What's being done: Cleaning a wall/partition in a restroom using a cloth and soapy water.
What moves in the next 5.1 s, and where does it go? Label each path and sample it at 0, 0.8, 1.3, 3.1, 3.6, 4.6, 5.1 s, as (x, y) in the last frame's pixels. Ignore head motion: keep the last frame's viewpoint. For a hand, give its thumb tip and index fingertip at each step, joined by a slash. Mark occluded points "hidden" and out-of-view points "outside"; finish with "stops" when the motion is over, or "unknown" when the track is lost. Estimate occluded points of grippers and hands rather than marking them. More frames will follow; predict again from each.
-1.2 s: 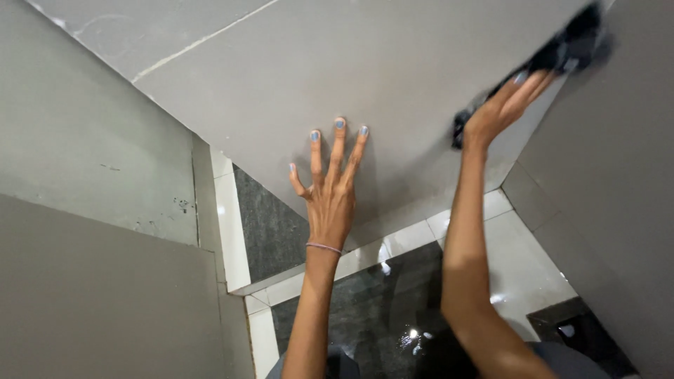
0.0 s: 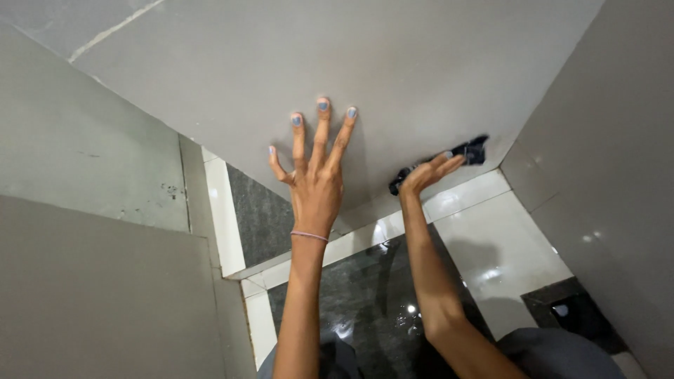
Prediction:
dark cleaning cloth: (448, 161) (425, 175) (351, 161) (404, 198) (423, 107) (372, 63) (519, 89)
left hand: (309, 158)/(351, 116) (310, 162)/(354, 114) (313, 151)/(340, 119) (307, 149)/(346, 118) (233, 171)/(259, 135) (237, 175)/(248, 136) (243, 178)/(247, 138)
right hand: (447, 153)/(464, 154) (428, 167)/(442, 171) (316, 177)/(331, 156) (413, 191)/(420, 195) (386, 132)/(416, 117) (358, 115)/(361, 81) (508, 99)/(540, 90)

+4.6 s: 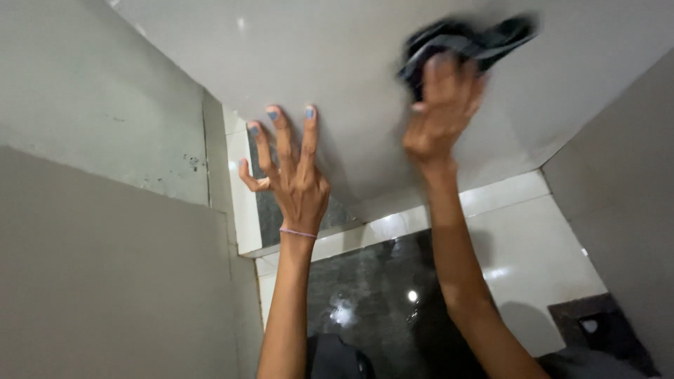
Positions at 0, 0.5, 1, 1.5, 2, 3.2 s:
dark cleaning cloth: (455, 47) (602, 92) (469, 170) (346, 178) (407, 204) (313, 202)
left hand: (292, 156)/(313, 116) (297, 159)/(312, 118) (307, 175)/(336, 125) (268, 178)/(284, 135) (248, 186)/(259, 144) (301, 224)/(285, 201)
right hand: (427, 104)/(439, 67) (589, 101)/(625, 94) (480, 159)/(500, 159) (344, 196)/(336, 186) (393, 227)/(389, 205) (330, 216)/(335, 207)

